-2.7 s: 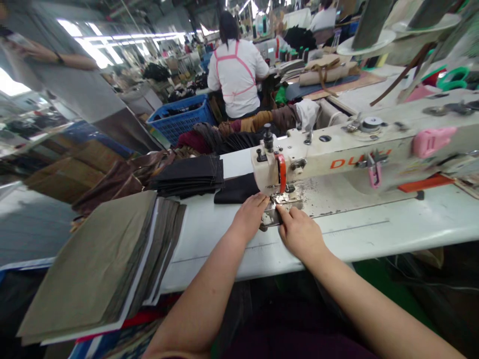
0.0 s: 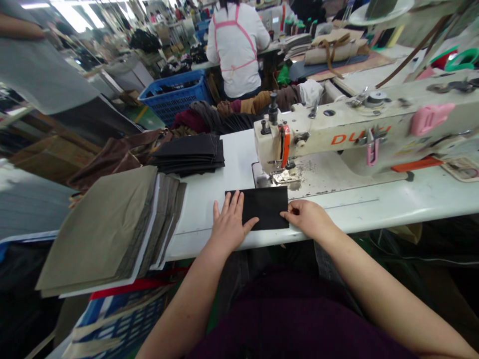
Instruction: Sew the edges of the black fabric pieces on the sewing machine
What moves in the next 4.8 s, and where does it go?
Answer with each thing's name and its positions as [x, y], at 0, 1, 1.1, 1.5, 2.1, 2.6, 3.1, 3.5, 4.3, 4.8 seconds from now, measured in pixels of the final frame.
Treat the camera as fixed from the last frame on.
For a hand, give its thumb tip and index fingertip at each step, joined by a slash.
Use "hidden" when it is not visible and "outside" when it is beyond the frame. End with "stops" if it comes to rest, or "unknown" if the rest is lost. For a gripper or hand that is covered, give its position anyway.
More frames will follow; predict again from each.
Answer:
folded black fabric piece: [258, 208] [247, 210] [247, 210] [246, 207] [247, 206] [247, 204] [246, 199] [246, 185] [242, 172] [248, 171]
left hand: [255, 217]/[243, 194] [273, 209]/[282, 195] [274, 209]/[282, 195] [274, 202]/[278, 188] [273, 199]/[277, 186] [271, 197]/[277, 185] [271, 211]/[276, 204] [264, 201]/[272, 194] [258, 182]/[268, 179] [243, 158]/[246, 159]
right hand: [282, 213]/[292, 219] [279, 215]/[287, 212] [279, 215]/[287, 211] [281, 208]/[287, 204] [282, 206]/[287, 200] [281, 205]/[279, 193] [280, 201]/[277, 188] stops

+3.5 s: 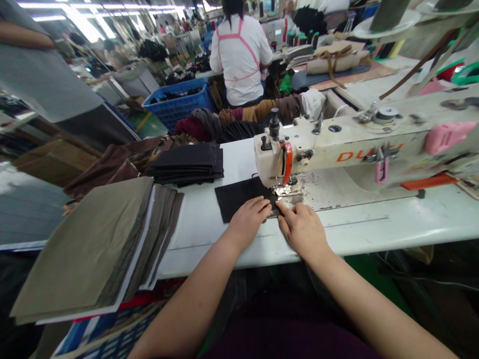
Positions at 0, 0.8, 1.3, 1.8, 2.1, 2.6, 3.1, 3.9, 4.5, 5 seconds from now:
folded black fabric piece: [245, 198] [242, 184] [249, 182] [215, 146] [189, 158] stops
black fabric piece with olive reverse: [88, 242] [88, 242] [88, 242] [88, 242] [88, 242] [88, 242] [94, 242] [69, 242] [207, 253] [238, 240]
left hand: [264, 216]/[272, 208] [258, 195]/[269, 191] [243, 170]/[246, 170] [188, 145]/[188, 151] [175, 163]/[171, 167] [111, 242]/[101, 237] [102, 255]/[102, 253] [61, 250]/[77, 244] [218, 251]/[223, 252] [208, 272]/[219, 251]
right hand: [281, 217]/[279, 202] [282, 217]/[279, 202] [283, 217]/[279, 202] [282, 216]/[280, 201] [283, 217]/[280, 202] [282, 217]/[280, 201] [281, 218]/[281, 202] [280, 219]/[279, 204] [242, 251]/[231, 246] [272, 243]/[274, 245]

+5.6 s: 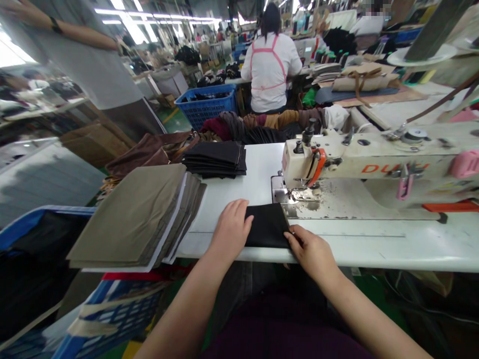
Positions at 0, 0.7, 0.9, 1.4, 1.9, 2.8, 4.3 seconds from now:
black fabric piece with olive reverse: [261, 225] [262, 226] [262, 225] [260, 224] [261, 219] [267, 210] [266, 186]
left hand: [250, 216]/[250, 203] [269, 208]/[265, 208] [270, 207]/[266, 208] [269, 206]/[269, 203] [282, 226]/[291, 215] [288, 215]/[294, 207] [281, 212]/[290, 203]
right hand: [288, 234]/[288, 236] [289, 233]/[287, 217] [289, 233]/[285, 218] [288, 233]/[284, 220] [294, 233]/[292, 219] [297, 223]/[296, 209] [297, 220]/[294, 205]

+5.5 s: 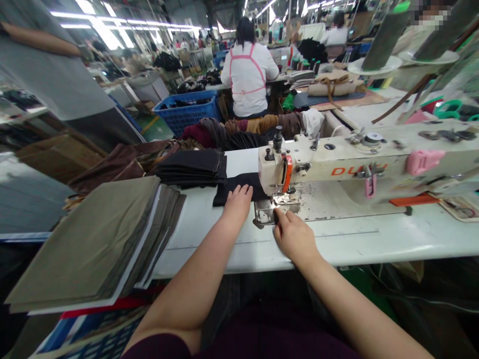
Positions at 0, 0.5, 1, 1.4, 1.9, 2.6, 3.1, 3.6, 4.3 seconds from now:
black fabric piece with olive reverse: [241, 189] [252, 225] [252, 232] [250, 233] [250, 233] [246, 229] stops
left hand: [245, 198]/[253, 189] [244, 218]/[240, 218] [239, 233]/[237, 212] [241, 239]/[235, 214] [250, 232]/[253, 216] [274, 227]/[278, 212] [273, 222]/[278, 208] [271, 221]/[277, 207] [268, 219]/[275, 208]
right hand: [279, 224]/[277, 209] [289, 219]/[285, 210] [275, 234]/[284, 241] [276, 236]/[285, 242] [278, 236]/[284, 233] [278, 228]/[284, 222] [278, 226]/[285, 221] [278, 225]/[284, 222] [278, 225]/[276, 215]

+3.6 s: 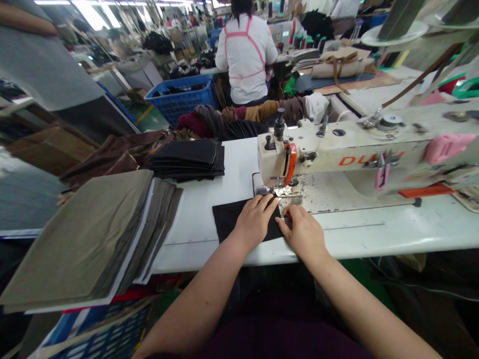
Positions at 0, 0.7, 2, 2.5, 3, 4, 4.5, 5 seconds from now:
black fabric piece with olive reverse: [245, 221] [244, 220] [244, 195] [241, 185] [249, 181] [213, 164] [189, 153] [189, 153]
black fabric piece with olive reverse: [82, 234] [82, 234] [82, 234] [82, 234] [82, 234] [82, 234] [93, 232] [68, 228]
left hand: [272, 215]/[278, 200] [269, 213]/[276, 201] [265, 213]/[273, 204] [263, 202]/[271, 195] [247, 171]/[249, 167] unknown
right hand: [279, 219]/[285, 216] [280, 219]/[277, 208] [281, 218]/[279, 203] stops

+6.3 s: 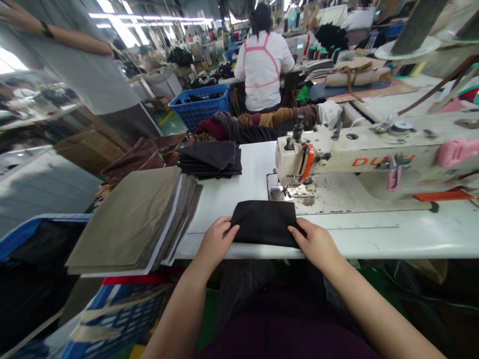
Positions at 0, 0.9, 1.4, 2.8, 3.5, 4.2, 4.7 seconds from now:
black fabric piece with olive reverse: [264, 222] [266, 222] [265, 221] [261, 210] [261, 207] [259, 195] [258, 182]
left hand: [237, 227]/[236, 233] [272, 207]/[268, 206] [272, 206]/[267, 206] [283, 212]/[290, 203] [281, 210]/[288, 200] [280, 220]/[288, 212] [277, 206]/[286, 198]
right hand: [291, 229]/[294, 232] [293, 227]/[294, 212] [293, 226]/[289, 211] [294, 219]/[292, 207] [294, 219]/[292, 207] [292, 217]/[290, 206] [293, 216]/[290, 199]

